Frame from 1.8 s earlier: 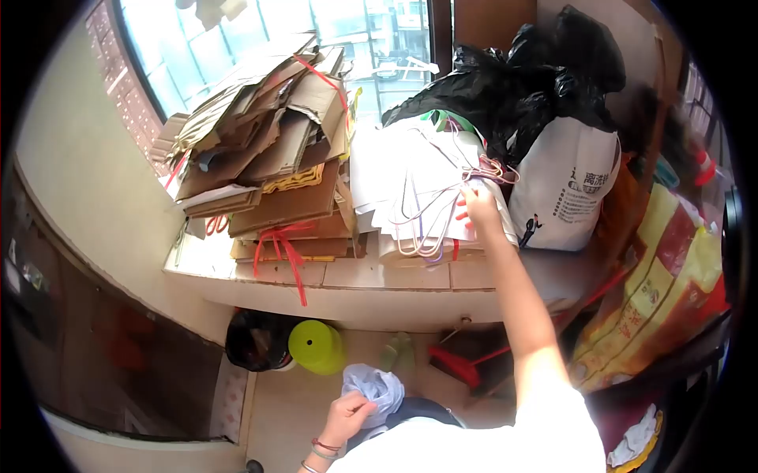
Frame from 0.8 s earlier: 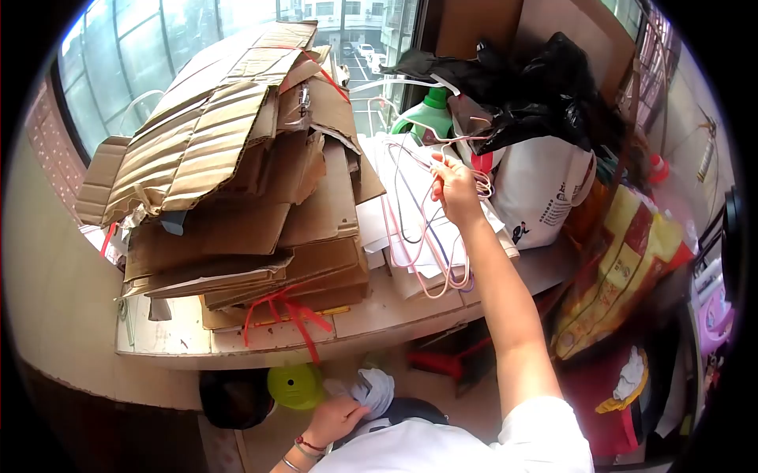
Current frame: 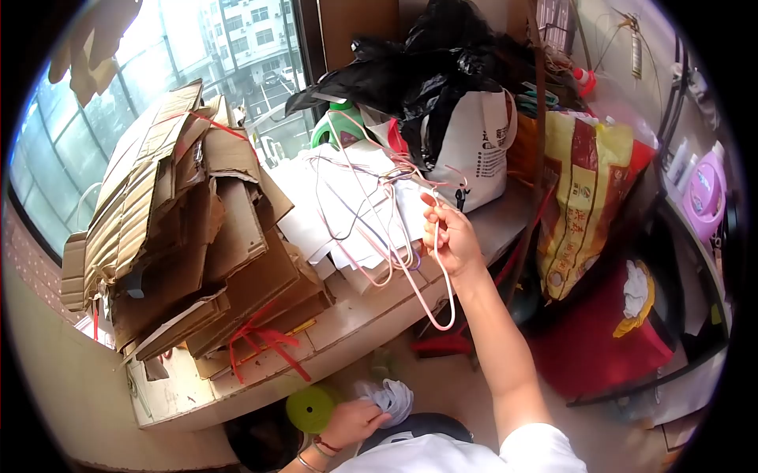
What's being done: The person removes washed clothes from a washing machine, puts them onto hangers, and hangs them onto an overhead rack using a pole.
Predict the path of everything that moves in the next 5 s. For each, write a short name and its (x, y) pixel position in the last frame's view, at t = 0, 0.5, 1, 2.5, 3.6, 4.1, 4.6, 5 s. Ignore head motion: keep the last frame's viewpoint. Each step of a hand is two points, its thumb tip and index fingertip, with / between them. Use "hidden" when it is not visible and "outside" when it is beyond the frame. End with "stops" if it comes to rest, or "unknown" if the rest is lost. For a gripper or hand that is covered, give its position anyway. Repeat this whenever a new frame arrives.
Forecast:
light grey T-shirt: (388, 401) (476, 391) (549, 375) (530, 329) (600, 375) (664, 336) (623, 306) (646, 330)
pink wire hanger: (403, 219) (546, 335) (590, 338) (568, 395) (621, 402) hidden hidden (691, 284)
left hand: (387, 418)/(376, 418) (471, 406)/(465, 402) (550, 384)/(547, 377) (530, 332)/(525, 331) (618, 347)/(628, 328) (697, 289)/(701, 267) (692, 246)/(687, 235) (628, 197)/(613, 196)
right hand: (437, 207)/(423, 198) (550, 351)/(551, 347) (559, 380)/(560, 374) (581, 425)/(574, 420) (622, 415)/(615, 410) (636, 369)/(632, 354) (586, 364)/(592, 357) (655, 369)/(662, 365)

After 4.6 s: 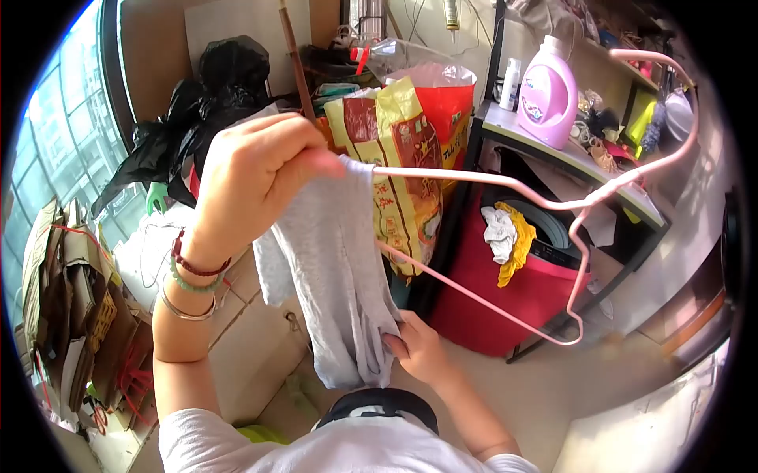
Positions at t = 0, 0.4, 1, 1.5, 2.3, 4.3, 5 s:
light grey T-shirt: (332, 272) (412, 286) (465, 257) (478, 217) (590, 75) hidden hidden
pink wire hanger: (521, 231) (404, 204) (482, 164) (504, 146) hidden hidden hidden
long wooden pole: (301, 83) (308, 114) (316, 146) (320, 160) (543, 86) hidden outside
left hand: (334, 157)/(313, 151) (273, 160)/(258, 170) (375, 165)/(366, 164) (319, 151)/(306, 148) (481, 226)/(478, 212) unknown
right hand: (386, 341)/(393, 331) (517, 316)/(527, 307) (554, 203)/(554, 191) (567, 155)/(564, 142) unknown

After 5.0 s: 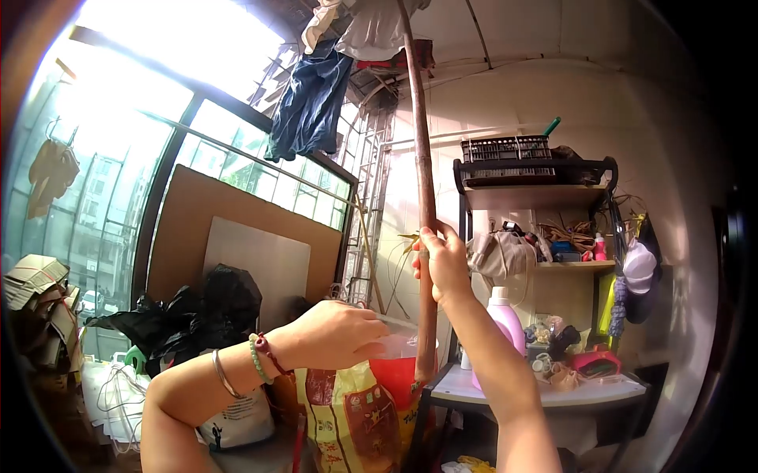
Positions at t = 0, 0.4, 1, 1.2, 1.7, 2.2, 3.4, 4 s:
light grey T-shirt: (379, 26) (376, 10) hidden hidden hidden hidden hidden hidden
long wooden pole: (424, 177) (392, 189) (437, 198) (459, 203) (447, 188) (340, 189) (272, 261) outside
left hand: (380, 350)/(381, 335) (362, 328)/(363, 317) (398, 330)/(396, 314) (431, 331)/(430, 314) (483, 263)/(451, 187) (376, 134)/(359, 107) (323, 188)/(315, 178) (333, 456)/(337, 449)
right hand: (425, 228)/(423, 226) (389, 248)/(387, 244) (429, 345)/(432, 314) (452, 352)/(460, 318) (461, 359)/(461, 307) (363, 333)/(343, 296) (319, 434)/(309, 416) unknown

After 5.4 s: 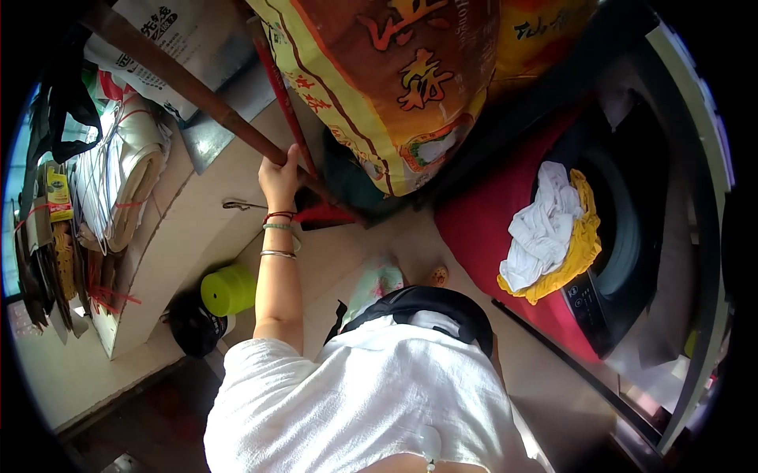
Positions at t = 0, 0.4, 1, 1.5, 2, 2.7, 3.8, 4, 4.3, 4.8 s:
long wooden pole: (237, 124) (234, 106) (277, 100) (264, 85) stops
white shorts: (541, 227) (541, 227) (541, 227) (541, 227) (485, 283) (351, 309) (246, 323) (242, 322) (224, 323) (197, 305)
left hand: (296, 146)/(288, 154) (287, 131)/(277, 141) (299, 128)/(285, 126) (491, 258)/(507, 232) (501, 277)/(500, 249) (296, 327)/(300, 305) (215, 367)/(207, 365) (215, 362)/(214, 356) (196, 334)/(197, 328) (178, 311)/(178, 307)
right hand: (481, 332)/(478, 332) (497, 325)/(493, 327) (496, 322)/(494, 320) (565, 265)/(601, 238) (585, 265)/(593, 251) (400, 323)/(391, 295) (254, 299)/(250, 295) (259, 296)/(258, 289) (178, 270)/(181, 265) (81, 205)/(88, 192)

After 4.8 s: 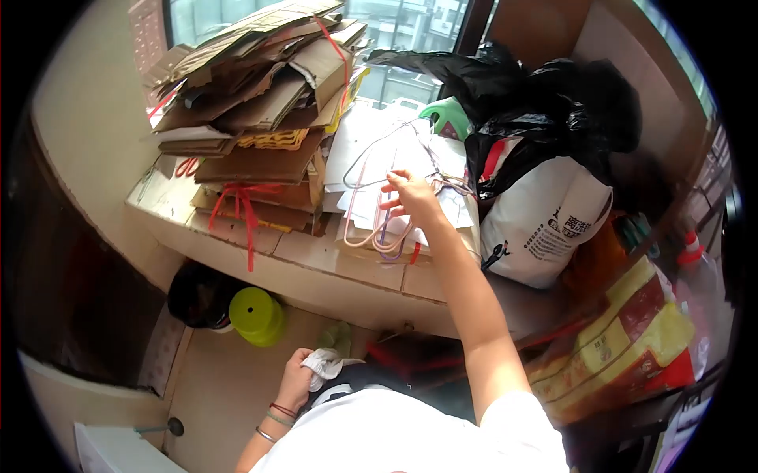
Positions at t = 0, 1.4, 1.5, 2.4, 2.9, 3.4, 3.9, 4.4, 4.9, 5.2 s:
white shorts: (324, 365) (363, 299) (363, 299) (343, 346) (451, 431) (475, 468) (486, 452) (458, 457) outside outside
purple wire hanger: (397, 160) (421, 198) (410, 189) (445, 373) (579, 452) outside outside (489, 464) (476, 461) outside
left hand: (318, 359)/(320, 354) (358, 269)/(372, 262) (360, 268)/(375, 261) (335, 332)/(338, 322) (491, 430)/(498, 418) (555, 459)/(557, 456) (577, 432)/(586, 432) (514, 387)/(519, 393) (494, 447)/(498, 454) outside
right hand: (389, 175)/(393, 174) (383, 206)/(395, 189) (376, 215)/(387, 194) (449, 422)/(448, 393) outside unknown

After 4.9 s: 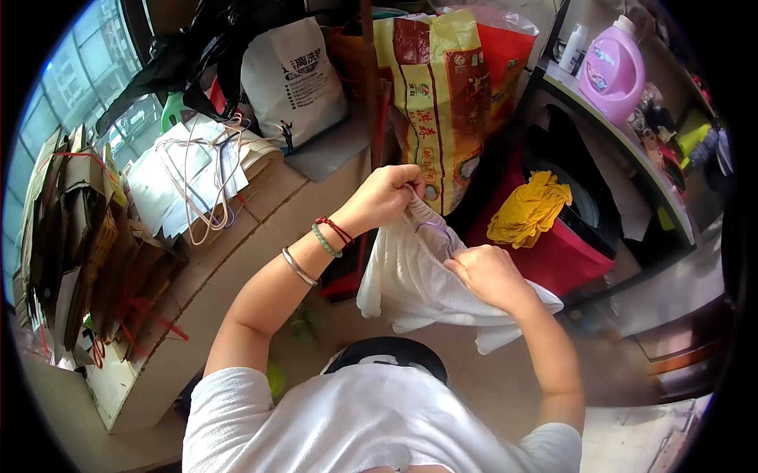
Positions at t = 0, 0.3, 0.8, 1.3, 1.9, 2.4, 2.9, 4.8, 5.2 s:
long wooden pole: (370, 95) (370, 95) (370, 95) (370, 95) (366, 46) (586, 42) (600, 67) (619, 39) (577, 20)
white shorts: (432, 284) (454, 289) (469, 278) (507, 275) (569, 144) (650, 45) (638, 69) hidden hidden
purple wire hanger: (441, 236) (487, 229) (501, 214) (536, 222) (658, 95) hidden hidden hidden hidden
left hand: (404, 200)/(416, 200) (435, 229)/(431, 218) (432, 197)/(430, 196) (472, 212)/(471, 209) (374, 58)/(368, 58) (517, 153)/(514, 143) (539, 168)/(528, 158) (626, 25)/(620, 25) (598, 21)/(586, 12)
right hand: (450, 260)/(468, 265) (495, 233)/(499, 247) (530, 279)/(535, 265) (559, 271)/(563, 264) (694, 161)/(694, 156) unknown

